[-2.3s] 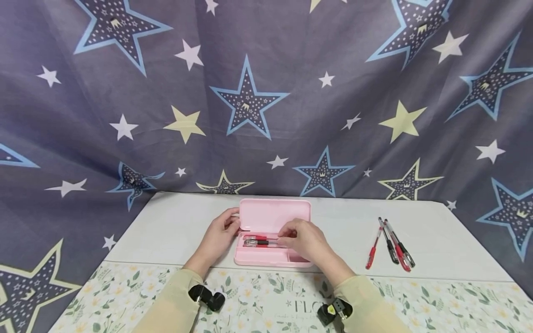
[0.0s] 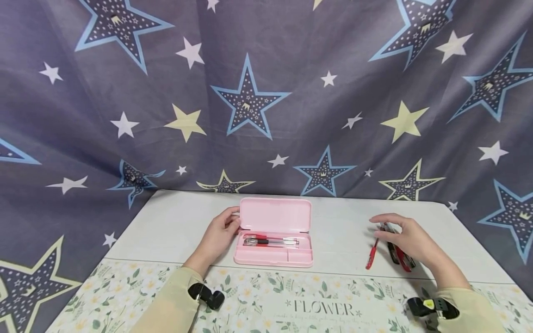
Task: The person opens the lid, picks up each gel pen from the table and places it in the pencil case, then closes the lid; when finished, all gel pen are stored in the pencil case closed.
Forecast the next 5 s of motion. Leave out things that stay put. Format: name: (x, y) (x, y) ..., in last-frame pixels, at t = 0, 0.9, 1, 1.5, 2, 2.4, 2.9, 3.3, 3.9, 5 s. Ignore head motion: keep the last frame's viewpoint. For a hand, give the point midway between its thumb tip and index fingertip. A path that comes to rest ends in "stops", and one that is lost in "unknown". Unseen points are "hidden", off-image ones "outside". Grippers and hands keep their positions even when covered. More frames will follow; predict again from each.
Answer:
red gel pen: (375, 247) (375, 247) (375, 248) (373, 247) (369, 246) (365, 247) (367, 246) (363, 244) (351, 227) (294, 227)
right hand: (365, 226) (366, 238) (366, 239) (365, 243) (362, 244) (361, 245) (361, 245) (358, 242) (348, 228) (293, 228)

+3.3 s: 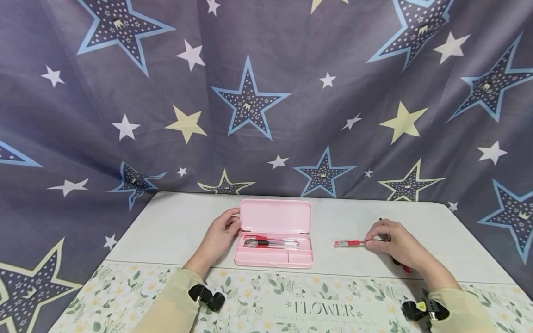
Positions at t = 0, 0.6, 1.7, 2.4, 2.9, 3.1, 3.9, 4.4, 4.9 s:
red gel pen: (362, 243) (351, 227) (294, 227) (277, 234) (276, 236) stops
right hand: (359, 242) (348, 228) (293, 228) (276, 234) (275, 236) (275, 236) (276, 234) (295, 229) (325, 228)

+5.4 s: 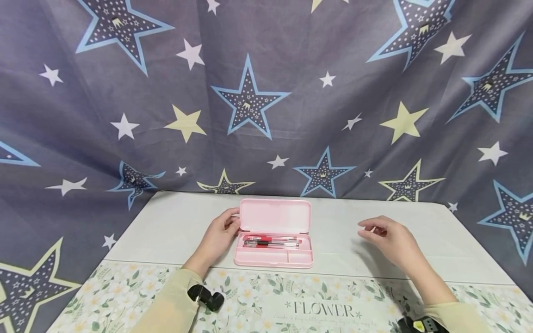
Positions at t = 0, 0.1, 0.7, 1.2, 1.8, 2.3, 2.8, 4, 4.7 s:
black gel pen: (401, 245) (401, 245) (401, 245) (401, 245) (398, 244) (383, 238) (382, 237) stops
red gel pen: (398, 248) (398, 248) (398, 248) (398, 248) (396, 248) (381, 245) (376, 243) (370, 235) (367, 236)
black gel pen: (388, 241) (388, 241) (388, 241) (388, 241) (390, 242) (387, 246) (384, 245) (376, 240) (374, 243)
right hand: (352, 228) (355, 228) (373, 226) (380, 231) (377, 237) (374, 235) (379, 232) (381, 239) (383, 235)

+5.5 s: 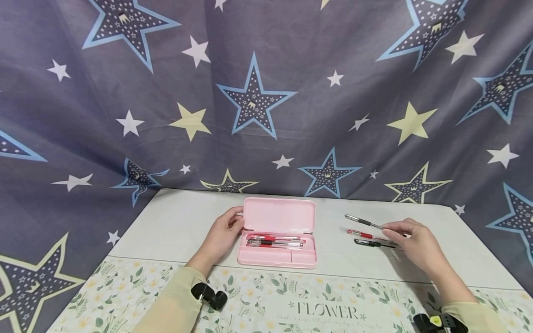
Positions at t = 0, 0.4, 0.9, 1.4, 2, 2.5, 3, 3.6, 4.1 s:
black gel pen: (373, 225) (361, 224) (344, 217) (320, 215) (296, 222) (279, 234) (278, 239) stops
right hand: (375, 228) (363, 226) (347, 219) (324, 218) (299, 224) (284, 235) (281, 238) stops

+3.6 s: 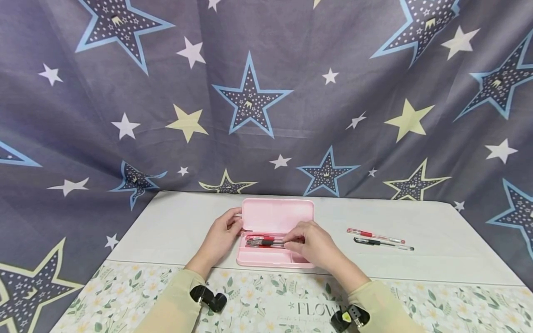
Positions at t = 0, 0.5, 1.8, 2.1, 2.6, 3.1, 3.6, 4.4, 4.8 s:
right hand: (279, 243) (280, 241) (325, 224) (341, 222) (357, 220) (369, 226) (376, 233) (378, 237) (378, 239)

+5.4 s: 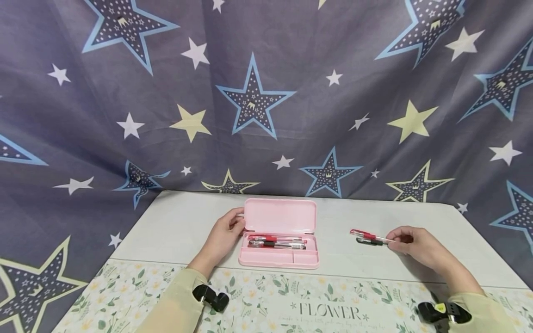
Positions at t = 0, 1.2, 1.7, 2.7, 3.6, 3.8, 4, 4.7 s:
red gel pen: (379, 238) (353, 222) (331, 219) (292, 225) (280, 234) stops
right hand: (381, 240) (358, 225) (338, 222) (298, 227) (285, 234) stops

